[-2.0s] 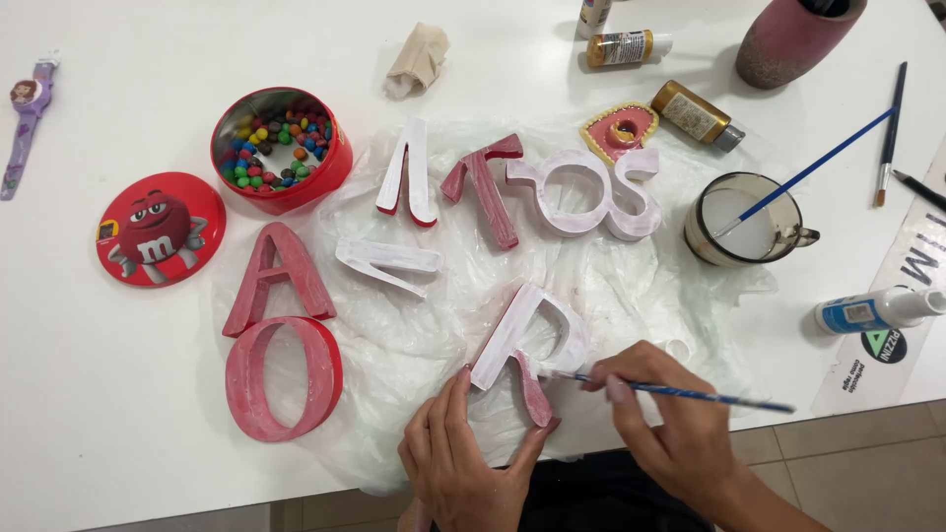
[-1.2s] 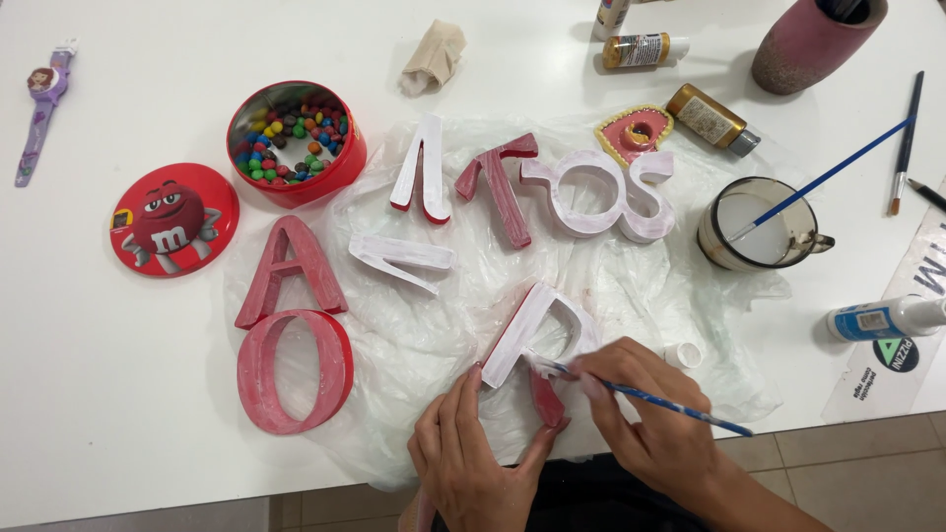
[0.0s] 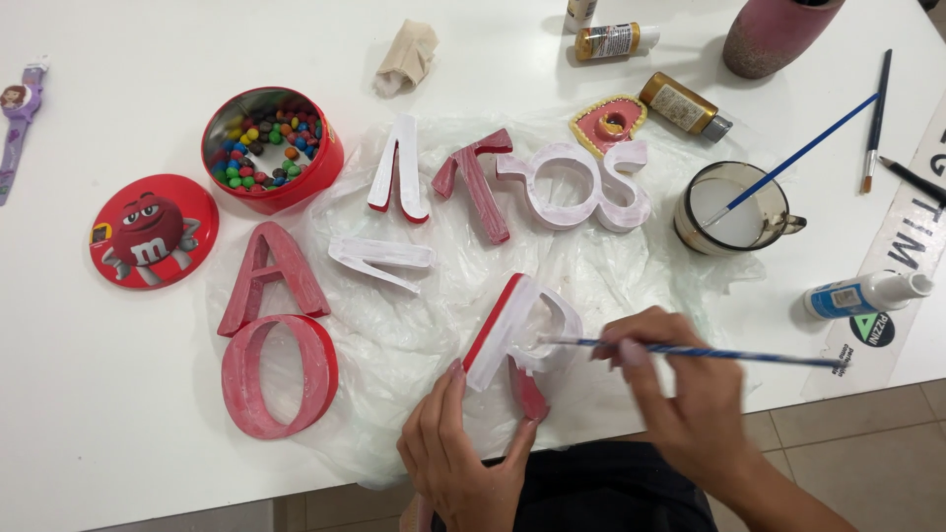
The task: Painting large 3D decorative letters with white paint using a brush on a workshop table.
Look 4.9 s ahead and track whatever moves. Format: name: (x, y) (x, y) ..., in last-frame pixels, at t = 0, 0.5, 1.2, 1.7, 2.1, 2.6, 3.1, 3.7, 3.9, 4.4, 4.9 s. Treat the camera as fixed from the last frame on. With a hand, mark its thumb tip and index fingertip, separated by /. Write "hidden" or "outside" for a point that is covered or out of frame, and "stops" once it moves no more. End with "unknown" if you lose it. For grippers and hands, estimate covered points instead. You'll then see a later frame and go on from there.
large 3D letter R: (517, 338) (525, 350) (531, 352) (527, 349) (529, 349) (515, 342) stops
paint-stained blue paintbrush: (690, 352) (673, 446) (692, 435) (728, 434) (695, 429) (753, 431) (646, 475) (632, 469) (617, 450) (606, 429) (629, 436)
left hand: (527, 400)/(454, 377) (512, 400)/(477, 412) (529, 402)/(485, 413) (521, 398)/(475, 406) (516, 399)/(484, 408) (519, 401)/(456, 393) (533, 408)/(418, 383) stops
right hand: (626, 343)/(605, 341) (623, 419)/(610, 413) (627, 394)/(619, 383) (656, 398)/(649, 382) (638, 382)/(632, 371) (685, 405)/(666, 388) (581, 434)/(564, 428) (571, 435)/(554, 425) (561, 418)/(543, 405) (550, 399)/(533, 387) (572, 399)/(553, 391)

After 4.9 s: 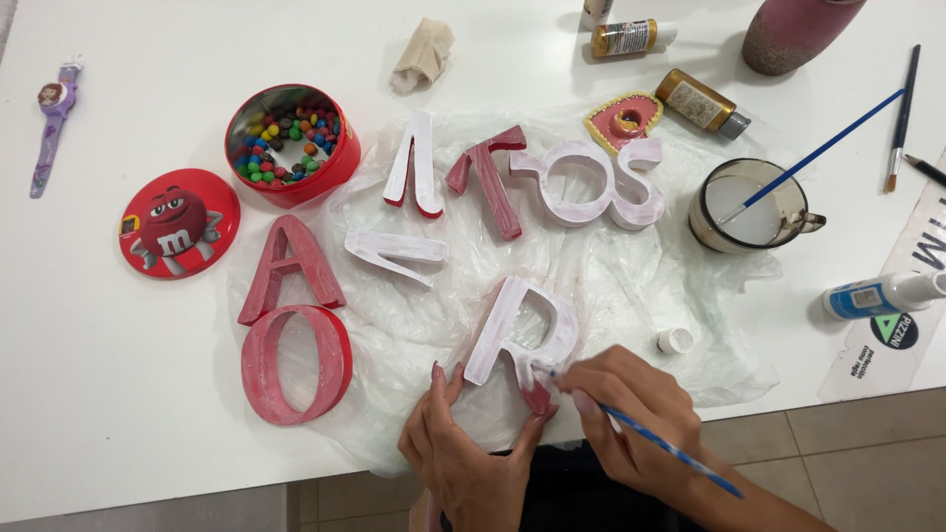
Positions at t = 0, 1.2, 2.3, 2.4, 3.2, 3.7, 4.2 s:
paint-stained blue paintbrush: (637, 429) (653, 396) (712, 366) (691, 371) (655, 335) (678, 323) (707, 318)
right hand: (581, 391)/(562, 382) (602, 373)/(583, 377) (646, 343)/(627, 353) (625, 349)/(604, 354) (609, 347)/(594, 349) (629, 335)/(616, 343) (649, 320)/(632, 334)

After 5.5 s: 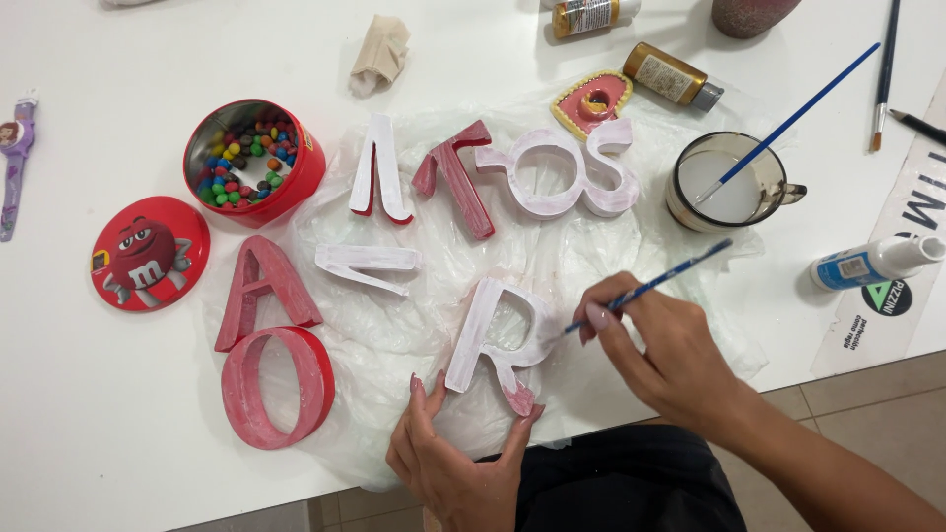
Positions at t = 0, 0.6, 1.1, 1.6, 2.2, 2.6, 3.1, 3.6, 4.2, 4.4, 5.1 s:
large 3D letter R: (501, 344) (500, 344) (510, 336) (508, 341) (508, 344) (514, 339) (523, 341) (541, 369) stops
paint-stained blue paintbrush: (640, 290) (652, 274) (923, 153) (934, 174) (883, 186) (783, 317) (828, 296) (826, 417) (688, 465) (698, 467) (660, 475)
left hand: (534, 400)/(411, 388) (529, 400)/(410, 388) (555, 400)/(415, 387) (560, 413)/(434, 378) (551, 398)/(425, 387) (542, 396)/(434, 405) (548, 403)/(439, 425) (578, 416)/(448, 448) (589, 432)/(442, 444) (593, 441)/(449, 451) (589, 437)/(438, 438)
right hand: (595, 311)/(583, 320) (604, 284)/(591, 290) (838, 162)/(827, 171) (871, 166)/(845, 180) (834, 169)/(816, 177) (737, 320)/(726, 325) (783, 300)/(748, 306) (739, 410)/(706, 391) (624, 439)/(606, 422) (643, 437)/(626, 432) (610, 443)/(592, 431)

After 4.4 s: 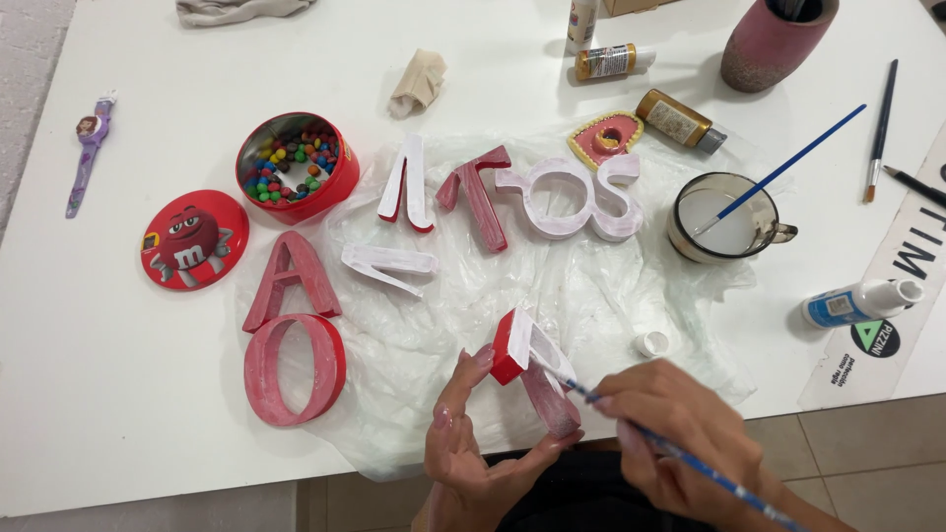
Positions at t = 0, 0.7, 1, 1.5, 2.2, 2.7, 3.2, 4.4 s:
large 3D letter R: (534, 364) (534, 360) (531, 362) (533, 361) (534, 358) (535, 357) (529, 361) (509, 369)
paint-stained blue paintbrush: (665, 446) (632, 453) (644, 447) (769, 379) (792, 329) (818, 364) (653, 448) (581, 472)
left hand: (577, 428)/(447, 411) (575, 426)/(438, 405) (576, 429)/(426, 396) (574, 422)/(423, 394) (575, 427)/(426, 391) (576, 426)/(425, 389) (573, 423)/(425, 394) (550, 429)/(428, 400)
right hand: (620, 418)/(604, 412) (591, 424)/(575, 411) (594, 414)/(578, 398) (717, 363)/(687, 345) (751, 330)/(738, 330) (760, 350)/(746, 346) (593, 424)/(587, 406) (546, 458)/(554, 436)

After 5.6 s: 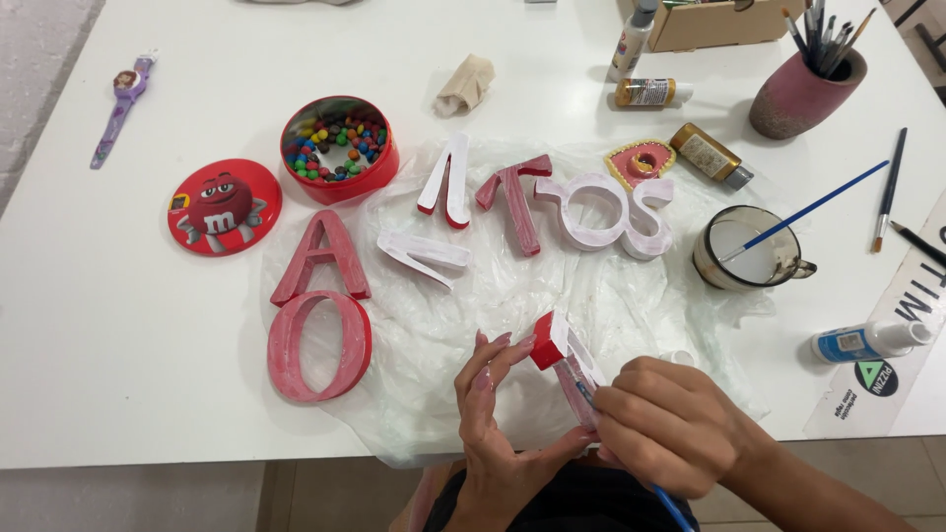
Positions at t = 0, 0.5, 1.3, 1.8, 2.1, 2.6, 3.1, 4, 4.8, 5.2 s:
paint-stained blue paintbrush: (633, 458) (650, 450) (668, 450) (649, 458) (681, 450) (718, 454) (729, 431) (754, 425) (720, 412) (707, 361)
left hand: (596, 423)/(492, 368) (603, 421)/(485, 380) (610, 420)/(495, 370) (598, 416)/(496, 378) (611, 423)/(493, 370) (610, 423)/(490, 372) (611, 423)/(493, 370) (616, 429)/(518, 356) (613, 425)/(497, 366) (616, 421)/(492, 372)
right hand: (595, 445)/(612, 425) (630, 460)/(627, 425) (649, 466)/(643, 429) (620, 459)/(628, 429) (659, 459)/(653, 426) (657, 424)/(647, 414) (637, 400)/(624, 405) (647, 386)/(646, 372) (619, 387)/(623, 377) (617, 360)/(626, 359)

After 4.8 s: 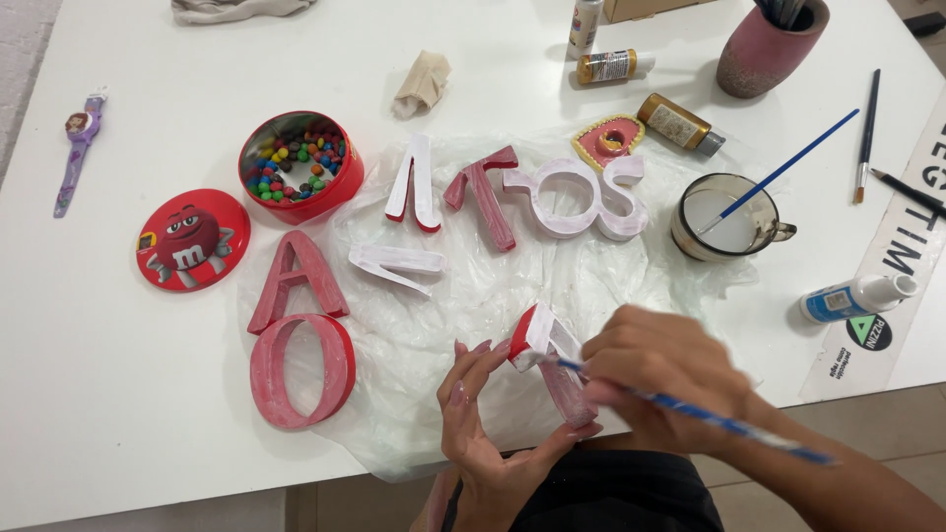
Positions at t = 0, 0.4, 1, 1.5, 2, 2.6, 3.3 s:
paint-stained blue paintbrush: (684, 408) (671, 353) (654, 454) (717, 365) (685, 370) (708, 372) (726, 368)
left hand: (595, 421)/(466, 380) (598, 418)/(458, 389) (592, 427)/(455, 395) (600, 422)/(497, 358) (600, 422)/(484, 370) (598, 423)/(468, 379) (595, 427)/(466, 385)
right hand: (580, 394)/(587, 381) (580, 362)/(592, 359) (555, 432)/(574, 402) (601, 358)/(608, 357) (583, 360)/(594, 363) (602, 363)/(608, 356) (651, 351)/(645, 344)

